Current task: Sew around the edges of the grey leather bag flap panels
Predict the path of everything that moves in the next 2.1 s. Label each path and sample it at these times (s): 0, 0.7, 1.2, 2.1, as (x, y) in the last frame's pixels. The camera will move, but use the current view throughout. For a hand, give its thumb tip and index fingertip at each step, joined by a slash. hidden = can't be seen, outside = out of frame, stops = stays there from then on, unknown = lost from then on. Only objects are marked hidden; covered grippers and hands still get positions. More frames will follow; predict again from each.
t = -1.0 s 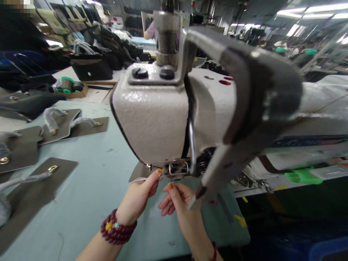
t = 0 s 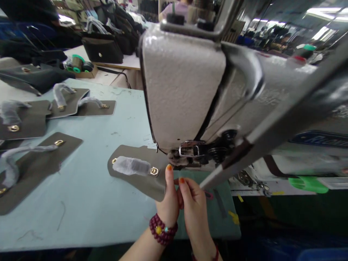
grey leather flap panel with wrapped handle: (139, 170) (131, 169) (125, 174) (129, 171)
left hand: (171, 167)/(179, 177) (156, 180)/(166, 157) (161, 180)/(164, 158) (160, 171)/(151, 167)
right hand: (180, 178)/(176, 191) (169, 167)/(165, 182) (173, 164)/(172, 179) (177, 177)/(163, 181)

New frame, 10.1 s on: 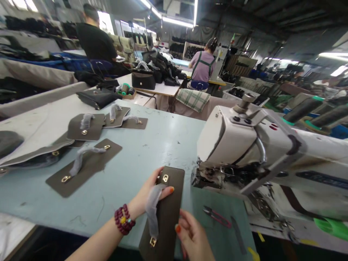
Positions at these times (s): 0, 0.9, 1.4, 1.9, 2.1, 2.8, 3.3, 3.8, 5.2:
grey leather flap panel with wrapped handle: (164, 212) (173, 167) stops
grey leather flap panel with wrapped handle: (86, 166) (113, 198) (134, 237) outside outside outside outside outside hidden
left hand: (169, 185)/(165, 170) (107, 206)/(114, 195) unknown
right hand: (184, 220)/(179, 214) (180, 214)/(175, 209) (173, 251)/(169, 231) outside outside outside outside outside unknown

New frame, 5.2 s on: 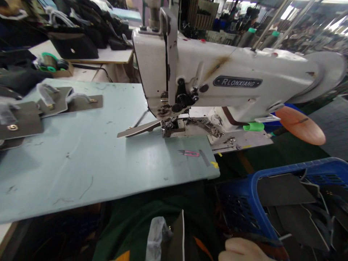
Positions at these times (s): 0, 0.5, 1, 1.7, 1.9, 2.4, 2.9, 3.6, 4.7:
grey leather flap panel with wrapped handle: hidden hidden (176, 233) (153, 216) (153, 220) (157, 220) (160, 220) (160, 221) (136, 174)

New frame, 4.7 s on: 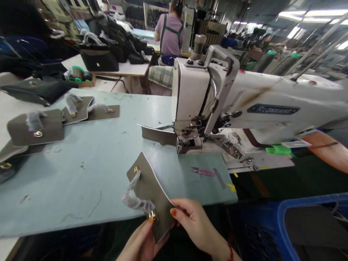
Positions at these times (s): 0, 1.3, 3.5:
grey leather flap panel with wrapped handle: (151, 196) (169, 144) (160, 135)
left hand: (152, 217)/(165, 211) (178, 137)/(180, 136) (175, 141)/(169, 148)
right hand: (170, 209)/(161, 209) (178, 146)/(172, 160) (175, 146)/(168, 154)

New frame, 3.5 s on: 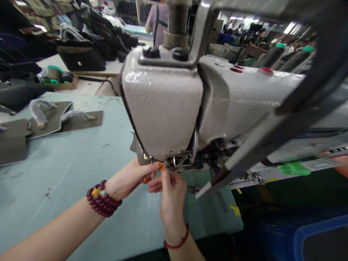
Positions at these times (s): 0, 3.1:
grey leather flap panel with wrapped handle: (144, 155) (145, 186)
left hand: (163, 164)/(155, 172) (140, 219)/(144, 197)
right hand: (163, 168)/(154, 180) (178, 188)/(174, 179)

